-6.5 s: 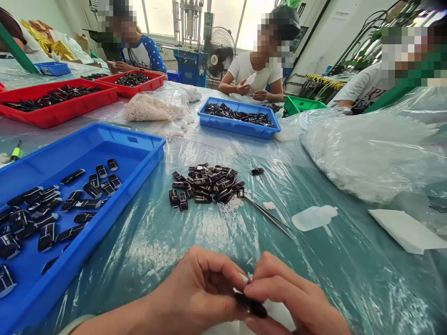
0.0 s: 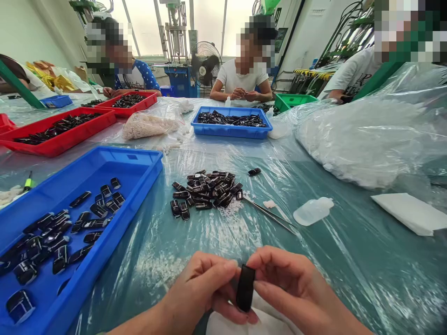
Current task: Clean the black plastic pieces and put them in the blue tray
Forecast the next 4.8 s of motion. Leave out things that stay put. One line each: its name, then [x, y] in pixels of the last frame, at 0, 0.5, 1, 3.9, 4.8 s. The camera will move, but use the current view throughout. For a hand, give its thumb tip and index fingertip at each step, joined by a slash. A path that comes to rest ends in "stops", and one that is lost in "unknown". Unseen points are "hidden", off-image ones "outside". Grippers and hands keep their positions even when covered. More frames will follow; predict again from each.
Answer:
black plastic piece: [245, 288] [245, 289] [247, 289] [252, 315] [248, 310]
metal tweezers: [269, 214] [269, 214] [269, 214] hidden [364, 297]
left hand: [242, 261]/[256, 297] [247, 277]/[256, 294] [253, 291]/[258, 293] [252, 322]/[263, 326] [249, 318]/[262, 317]

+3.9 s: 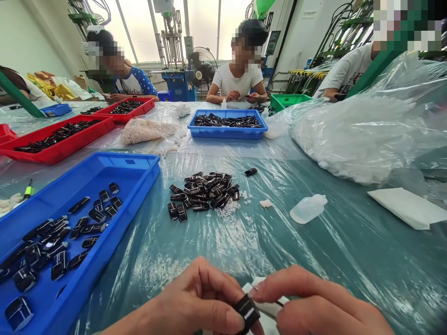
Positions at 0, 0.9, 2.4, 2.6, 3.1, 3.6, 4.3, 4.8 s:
black plastic piece: [246, 313] [242, 309] [246, 301] [247, 300] stops
metal tweezers: hidden [339, 284] [283, 244] [277, 245] [274, 246] [272, 246] stops
left hand: [244, 319]/[258, 324] [241, 316]/[257, 316] [248, 297]/[262, 310] outside/[268, 312] outside/[264, 320] outside/[264, 310] outside/[261, 298] outside/[260, 298]

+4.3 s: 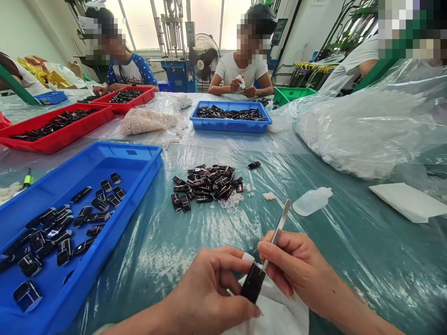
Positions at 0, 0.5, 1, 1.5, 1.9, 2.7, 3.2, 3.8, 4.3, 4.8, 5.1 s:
black plastic piece: [253, 283] [253, 283] [253, 283] [253, 283] [256, 290] [265, 317] [266, 301] [255, 288] [255, 286] [248, 280] [244, 267]
metal tweezers: [277, 234] [276, 235] [277, 235] [277, 235] [306, 221] [271, 246] [260, 233] stops
small white oval cap: [248, 258] [248, 258] [249, 258] [249, 259] [254, 269] [261, 289] [262, 276] [266, 281] [263, 278] hidden hidden
left hand: [265, 324]/[267, 284] [264, 326]/[265, 284] [265, 324]/[269, 284] [269, 324]/[270, 292] [270, 331]/[277, 305] [258, 308]/[290, 294] [261, 304]/[294, 295] [259, 303]/[281, 291] [260, 301]/[276, 281] [253, 289]/[266, 284] [250, 280]/[252, 275]
right hand: [254, 238]/[269, 268] [255, 240]/[270, 270] [255, 241]/[270, 271] [255, 239]/[270, 271] [285, 215]/[297, 243] [288, 275]/[277, 268] [276, 275]/[263, 280] [275, 281]/[269, 290] [277, 287]/[275, 292] [272, 290]/[268, 294] [312, 196]/[349, 168]

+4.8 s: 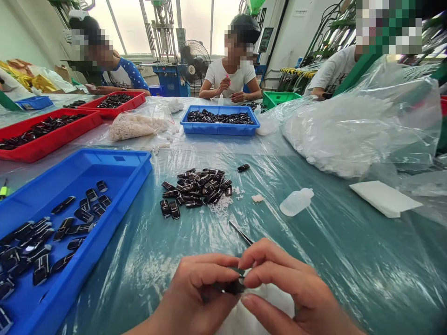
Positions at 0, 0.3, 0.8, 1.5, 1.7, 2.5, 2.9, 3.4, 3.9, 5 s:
black plastic piece: [233, 286] [230, 272] [239, 288] [243, 299] [244, 300] [244, 299] [245, 300] [246, 301] [239, 282] [230, 273]
small translucent squeeze bottle: [296, 202] [296, 202] [284, 222] [269, 265] [270, 267] [280, 261] [290, 266] [291, 266] [273, 241] [276, 219]
left hand: [238, 295]/[251, 288] [235, 285]/[237, 280] [249, 316]/[252, 299] [254, 323]/[263, 310] [253, 325]/[264, 313] [254, 327]/[263, 308] [252, 329]/[261, 306] [254, 333]/[267, 316] [252, 311]/[258, 294] [240, 290]/[242, 277]
right hand: [256, 294]/[250, 299] [295, 198]/[327, 170] [279, 219]/[269, 204] [287, 263]/[254, 243] [287, 268]/[252, 247] [287, 268]/[256, 253] [291, 271]/[258, 258] [287, 276]/[254, 258] [282, 229]/[260, 219] [261, 222]/[262, 203]

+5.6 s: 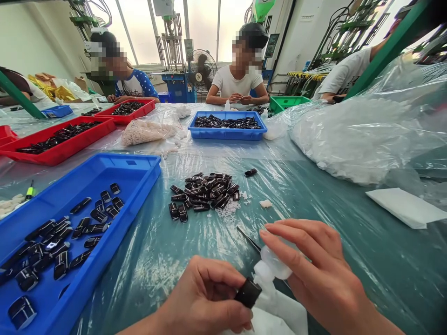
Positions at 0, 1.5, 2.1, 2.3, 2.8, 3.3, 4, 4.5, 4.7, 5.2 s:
black plastic piece: [248, 293] [247, 305] [242, 284] [239, 280] [237, 276] [238, 276] [243, 284] [242, 288] [242, 289] [242, 293]
small translucent squeeze bottle: [275, 261] [303, 211] stops
small white oval cap: [265, 204] [265, 204] [265, 204] [265, 204] hidden hidden [244, 273] [244, 277] [244, 277] [245, 282]
left hand: [256, 326]/[261, 312] [253, 322]/[265, 303] [252, 307]/[253, 290] [249, 295]/[250, 284] [247, 296]/[249, 282] [248, 293]/[251, 284] [256, 300]/[258, 289] [253, 305]/[259, 293] [248, 307]/[258, 304] [248, 310]/[259, 307]
right hand: [294, 244]/[263, 241] [283, 213]/[287, 204] [296, 204]/[332, 178] [277, 222]/[272, 209] [259, 211]/[254, 205] [261, 220]/[250, 220] [258, 281]/[237, 280] [259, 281]/[236, 280] [259, 283]/[238, 288] [257, 284]/[253, 304]

